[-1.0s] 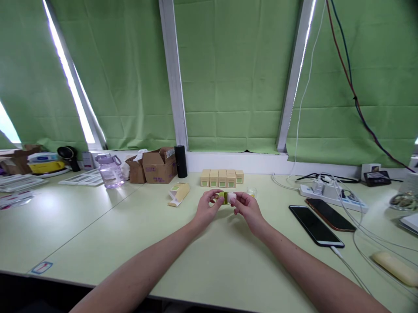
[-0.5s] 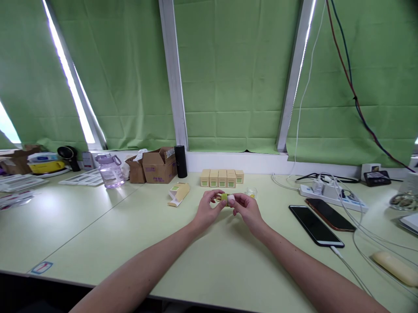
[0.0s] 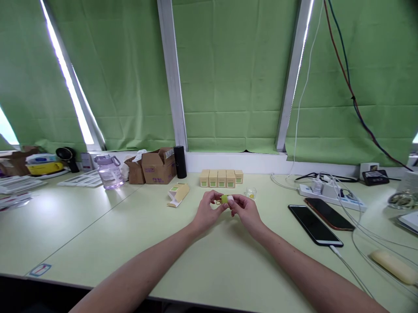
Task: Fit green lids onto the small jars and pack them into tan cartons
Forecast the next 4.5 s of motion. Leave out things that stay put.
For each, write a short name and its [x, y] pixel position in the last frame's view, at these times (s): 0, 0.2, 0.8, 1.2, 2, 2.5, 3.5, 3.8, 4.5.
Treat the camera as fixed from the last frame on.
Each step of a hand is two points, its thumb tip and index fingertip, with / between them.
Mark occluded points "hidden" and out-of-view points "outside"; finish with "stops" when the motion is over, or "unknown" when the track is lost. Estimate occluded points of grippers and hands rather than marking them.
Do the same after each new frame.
left hand: [228, 203]/[223, 200] [228, 203]/[223, 200] [227, 207]/[228, 190] [224, 199]/[224, 186] [227, 200]/[230, 193] stops

